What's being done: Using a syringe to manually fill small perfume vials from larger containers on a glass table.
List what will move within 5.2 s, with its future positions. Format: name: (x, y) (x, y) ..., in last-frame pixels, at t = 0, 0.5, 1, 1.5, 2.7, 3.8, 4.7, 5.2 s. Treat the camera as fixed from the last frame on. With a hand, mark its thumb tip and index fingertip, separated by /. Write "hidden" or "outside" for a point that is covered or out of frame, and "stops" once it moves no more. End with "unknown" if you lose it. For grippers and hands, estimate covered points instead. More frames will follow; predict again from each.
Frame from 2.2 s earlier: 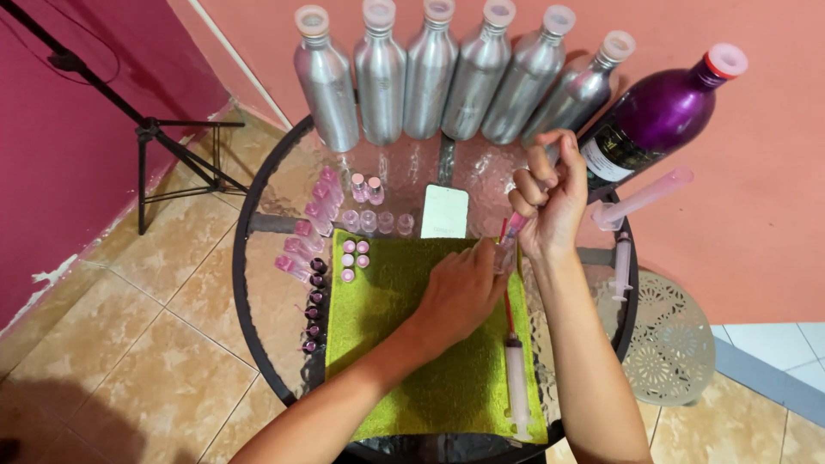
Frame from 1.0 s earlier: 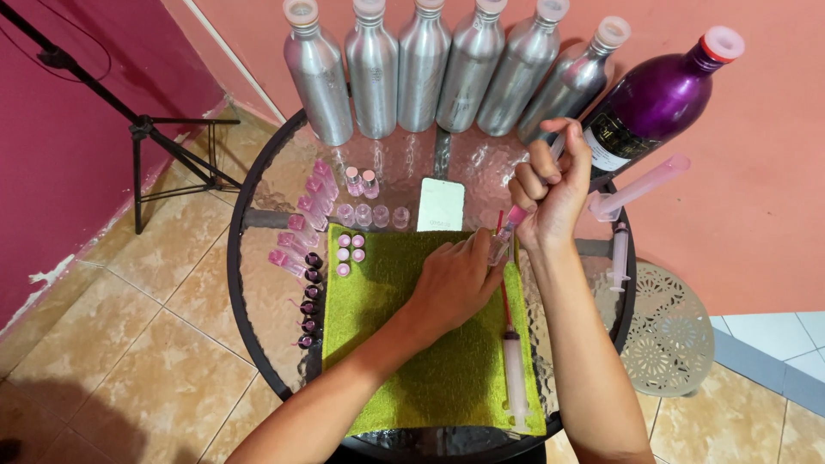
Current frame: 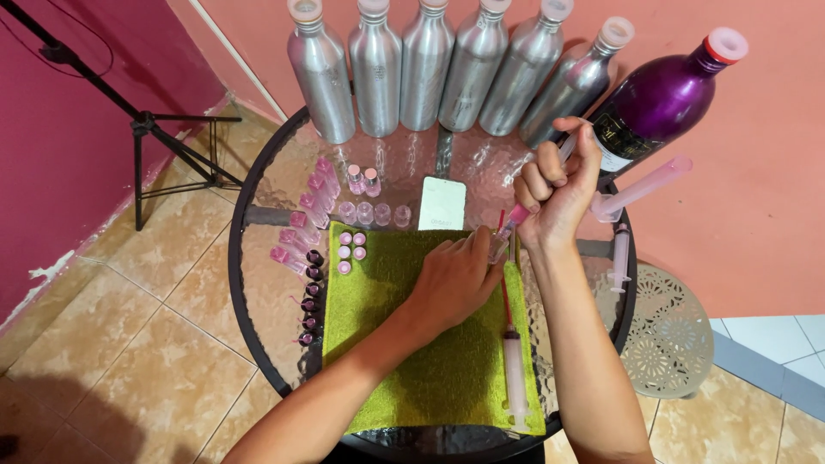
small syringe with needle: (541, 179) (543, 181) (543, 179) (550, 166) (553, 163) (562, 158) stops
small clear glass vial: (498, 249) (498, 250) (499, 248) (462, 213) (458, 197) (455, 190) stops
left hand: (502, 257)/(490, 243) (499, 260)/(491, 242) (501, 261)/(490, 242) (459, 227)/(461, 219) (464, 209)/(453, 194) (458, 199)/(449, 183) (453, 197)/(449, 181) (451, 196)/(450, 180)
right hand: (587, 130)/(561, 126) (587, 129)/(562, 144) (590, 125)/(563, 138) (634, 135)/(565, 130) (643, 135)/(579, 175) (645, 135)/(582, 168) (642, 133)/(589, 169) (640, 134)/(591, 168)

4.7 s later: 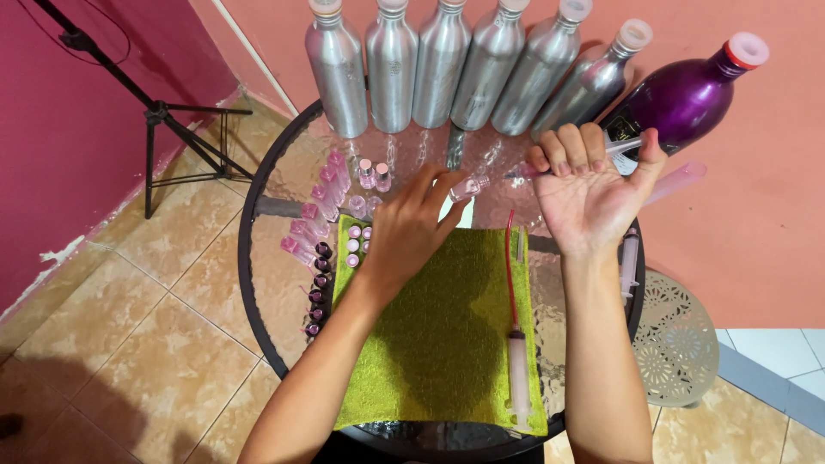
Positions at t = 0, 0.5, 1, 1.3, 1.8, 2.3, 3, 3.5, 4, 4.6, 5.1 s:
small syringe with needle: (576, 157) (576, 158) (580, 159) (583, 159) (583, 161) (580, 167) (572, 174) (570, 178) (550, 167) (521, 161) (538, 171)
small clear glass vial: (467, 188) (467, 188) (469, 190) (470, 190) (469, 191) (474, 198) (478, 205) (479, 207) (486, 205) (487, 220) (501, 225)
left hand: (466, 197)/(462, 180) (463, 195)/(464, 179) (468, 198)/(466, 182) (468, 198)/(468, 183) (467, 197)/(466, 184) (475, 209)/(472, 190) (483, 218)/(474, 195) (476, 220)/(473, 200) (484, 222)/(481, 204) (492, 230)/(497, 230) (504, 234)/(508, 240)
right hand: (661, 138)/(604, 173) (658, 139)/(607, 171) (657, 140)/(610, 173) (658, 140)/(611, 174) (654, 142)/(613, 175) (653, 153)/(604, 185) (622, 154)/(591, 192) (625, 161)/(593, 193) (617, 143)/(566, 126) (541, 127)/(523, 124) (564, 127)/(553, 136)

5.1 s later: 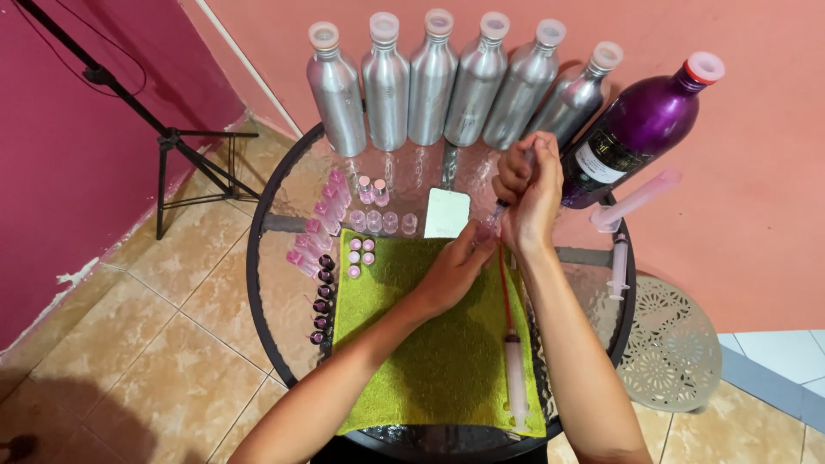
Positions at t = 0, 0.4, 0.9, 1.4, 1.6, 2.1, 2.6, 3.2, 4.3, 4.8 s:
left hand: (490, 240)/(494, 246) (495, 240)/(487, 228) (500, 250)/(488, 229) (496, 247)/(479, 222) (487, 238)/(471, 215) (500, 252)/(487, 229) (501, 255)/(494, 237) (504, 258)/(492, 246) (501, 256)/(492, 237) (502, 257)/(494, 238)
right hand: (538, 140)/(529, 148) (538, 139)/(527, 146) (543, 136)/(531, 139) (539, 134)/(524, 135) (532, 136)/(516, 123) (550, 137)/(524, 130) (550, 138)/(526, 132) (555, 135)/(531, 130) (564, 138)/(540, 131) (568, 136)/(543, 130)

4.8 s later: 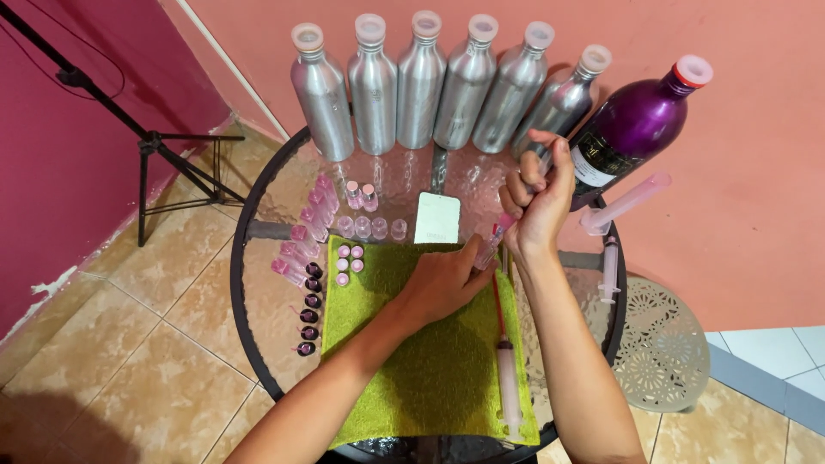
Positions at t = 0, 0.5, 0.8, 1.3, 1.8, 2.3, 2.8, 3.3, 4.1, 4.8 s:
small syringe with needle: (525, 189) (526, 192) (526, 193) (527, 194) (534, 183) (525, 178) (518, 176) (524, 179) (550, 180) (559, 179)
small clear glass vial: (486, 253) (486, 255) (486, 256) (487, 257) (480, 250) (457, 232) (454, 229) (452, 229) (454, 227) (459, 229)
left hand: (494, 265)/(485, 245) (494, 267)/(485, 246) (493, 269)/(484, 248) (494, 270)/(485, 242) (488, 261)/(482, 246) (468, 236)/(462, 234) (463, 233)/(457, 233) (460, 231)/(457, 229) (465, 234)/(459, 222) (471, 239)/(462, 223)
right hand: (559, 142)/(534, 136) (563, 144)/(536, 134) (565, 144)/(536, 134) (566, 142)/(536, 134) (585, 143)/(542, 134) (599, 139)/(543, 185) (590, 139)/(503, 160) (608, 145)/(535, 193) (625, 145)/(576, 194) (629, 147)/(586, 195)

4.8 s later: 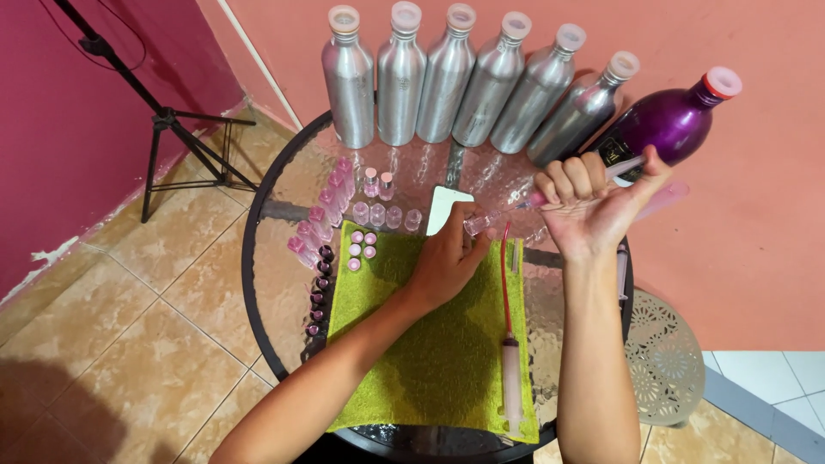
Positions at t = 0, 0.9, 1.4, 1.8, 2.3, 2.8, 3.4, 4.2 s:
right hand: (657, 153)/(609, 197) (635, 151)/(603, 193) (639, 152)/(608, 192) (642, 153)/(614, 193) (634, 151)/(608, 188) (628, 152)/(605, 189) (623, 152)/(605, 188) (618, 154)/(602, 189)

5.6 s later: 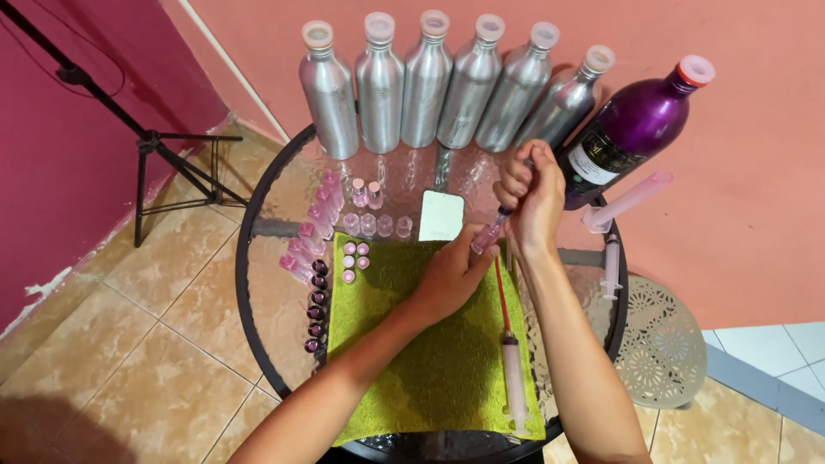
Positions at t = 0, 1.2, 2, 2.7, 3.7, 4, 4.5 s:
small syringe with needle: (517, 188) (523, 188) (521, 184) (530, 189) stops
right hand: (535, 150)/(524, 156) (545, 145)/(534, 152) (543, 147)/(525, 146) (558, 145)/(538, 144) (562, 144)/(541, 144) (563, 145)/(544, 145) (567, 145)/(548, 145)

